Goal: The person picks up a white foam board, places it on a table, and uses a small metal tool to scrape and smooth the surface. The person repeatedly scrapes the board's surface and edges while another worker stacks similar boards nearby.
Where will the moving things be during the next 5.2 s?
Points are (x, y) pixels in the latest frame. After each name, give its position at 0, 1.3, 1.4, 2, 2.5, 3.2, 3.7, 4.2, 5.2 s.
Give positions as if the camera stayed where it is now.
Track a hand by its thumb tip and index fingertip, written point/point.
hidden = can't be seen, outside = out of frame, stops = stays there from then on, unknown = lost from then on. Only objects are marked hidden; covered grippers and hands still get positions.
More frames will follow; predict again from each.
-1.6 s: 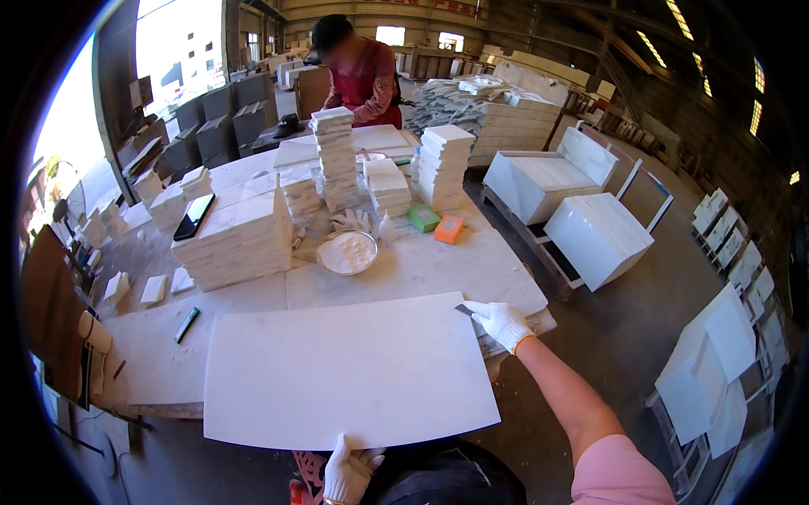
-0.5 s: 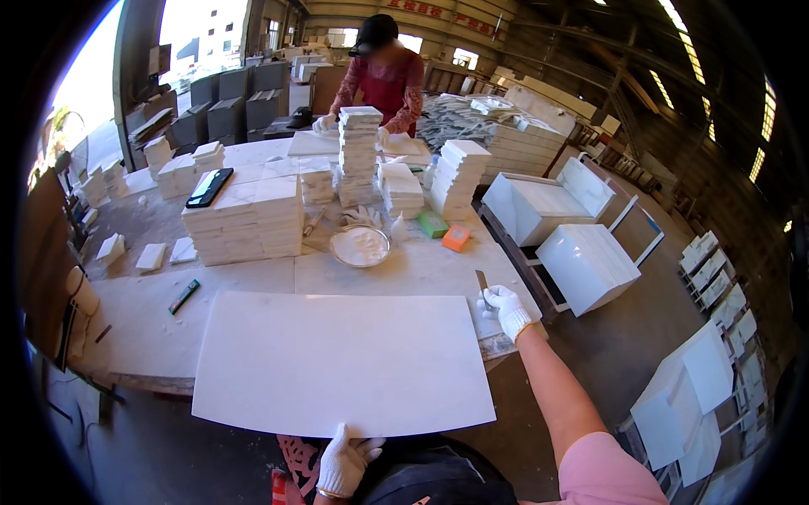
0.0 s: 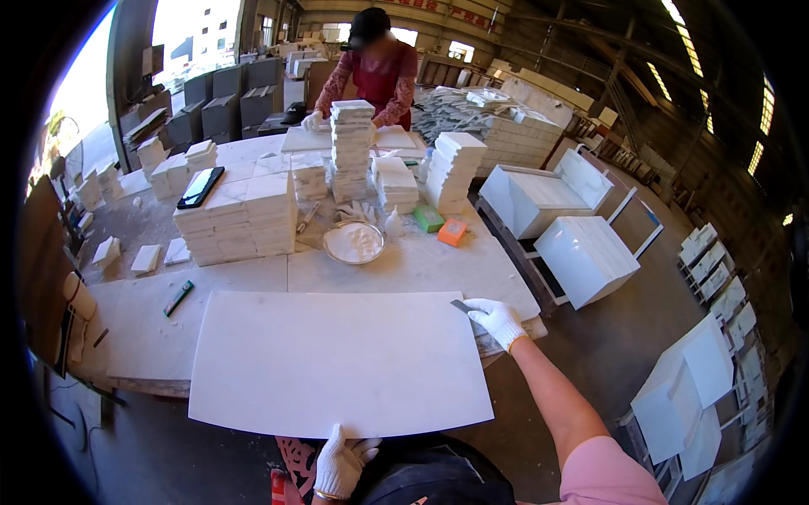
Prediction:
small metal scraper blade: (464, 307) (492, 331) (494, 331) (509, 341) (466, 344) (450, 346) (448, 345) (457, 342) (448, 343)
right hand: (471, 313)/(469, 304) (499, 339)/(498, 337) (500, 339)/(500, 339) (500, 348)/(500, 347) (475, 353)/(473, 343) (457, 358)/(450, 340) (452, 351)/(449, 342) (454, 344)/(451, 339) (449, 345)/(448, 341)

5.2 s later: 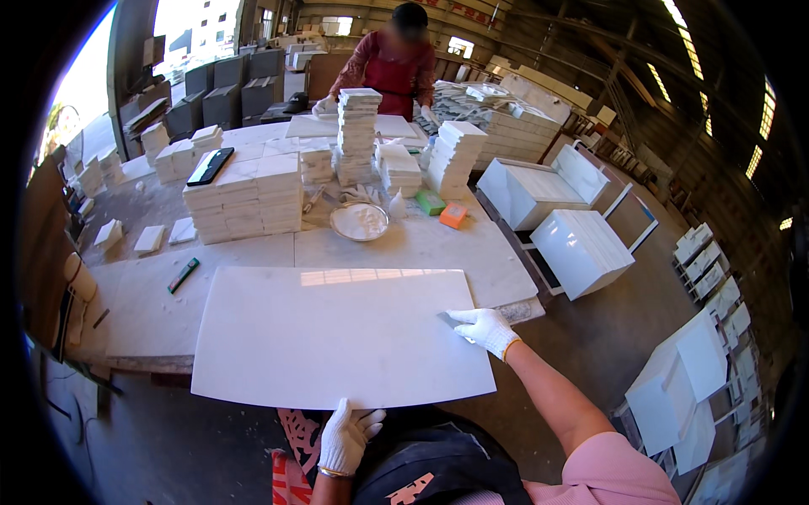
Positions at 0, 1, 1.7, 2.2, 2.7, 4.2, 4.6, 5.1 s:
right hand: (452, 321)/(451, 318) (470, 326)/(465, 313) (466, 333)/(457, 320) (460, 331)/(454, 320) (460, 333)/(453, 320) (459, 328)/(455, 320) (463, 327)/(459, 318) (466, 332)/(460, 321)

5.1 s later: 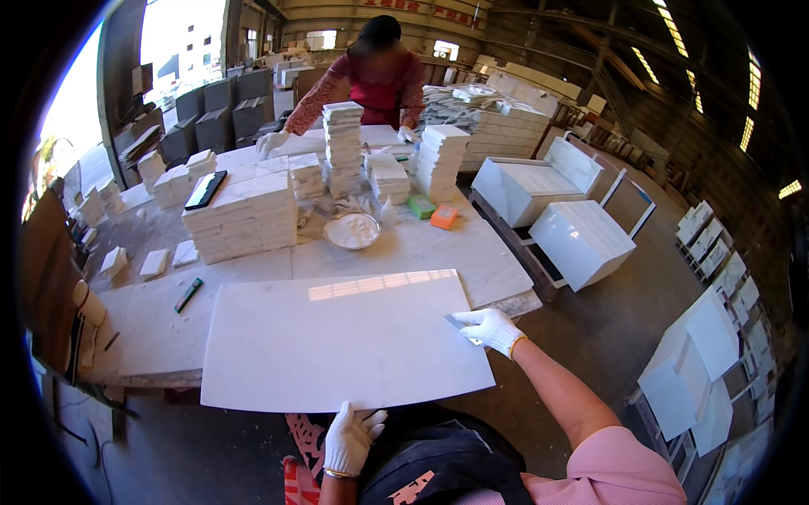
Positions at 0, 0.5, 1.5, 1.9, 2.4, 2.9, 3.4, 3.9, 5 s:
small metal scraper blade: (456, 322) (446, 328) (482, 316) (468, 324) (469, 314) (479, 304) (451, 351) (484, 359) (419, 334)
left hand: (343, 403)/(364, 400) (342, 403)/(364, 399) (341, 403)/(363, 401) (340, 404)/(362, 401) (340, 403)/(362, 400) (334, 403)/(354, 403) (338, 394)/(356, 396) (341, 384)/(359, 390) (332, 405)/(340, 405)
right hand: (460, 329)/(454, 320) (455, 332)/(450, 323) (489, 324)/(481, 308) (478, 334)/(469, 321) (477, 323)/(466, 308) (487, 315)/(485, 318) (462, 356)/(457, 361) (497, 368)/(498, 362) (436, 337)/(438, 335)

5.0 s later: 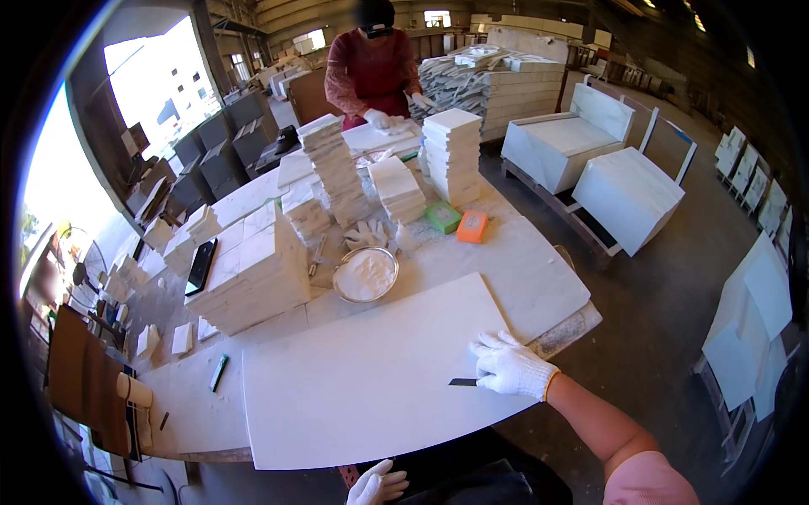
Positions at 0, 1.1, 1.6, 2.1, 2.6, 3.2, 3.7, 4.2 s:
small metal scraper blade: (464, 383) (348, 450) (421, 391) (473, 309) (439, 347) (407, 278) (396, 278) (384, 277)
left hand: (374, 478)/(386, 468) (355, 445)/(383, 438) (270, 431)/(307, 424) (306, 426)/(313, 416) (395, 366)/(375, 335) (298, 428)/(271, 410) (265, 490)/(251, 487) (273, 489)/(297, 470)
right hand: (482, 384)/(486, 379) (376, 462)/(355, 439) (438, 409)/(429, 389) (487, 316)/(489, 314) (453, 350)/(453, 345) (429, 277)/(427, 273) (376, 280)/(365, 263) (285, 396)/(274, 361)

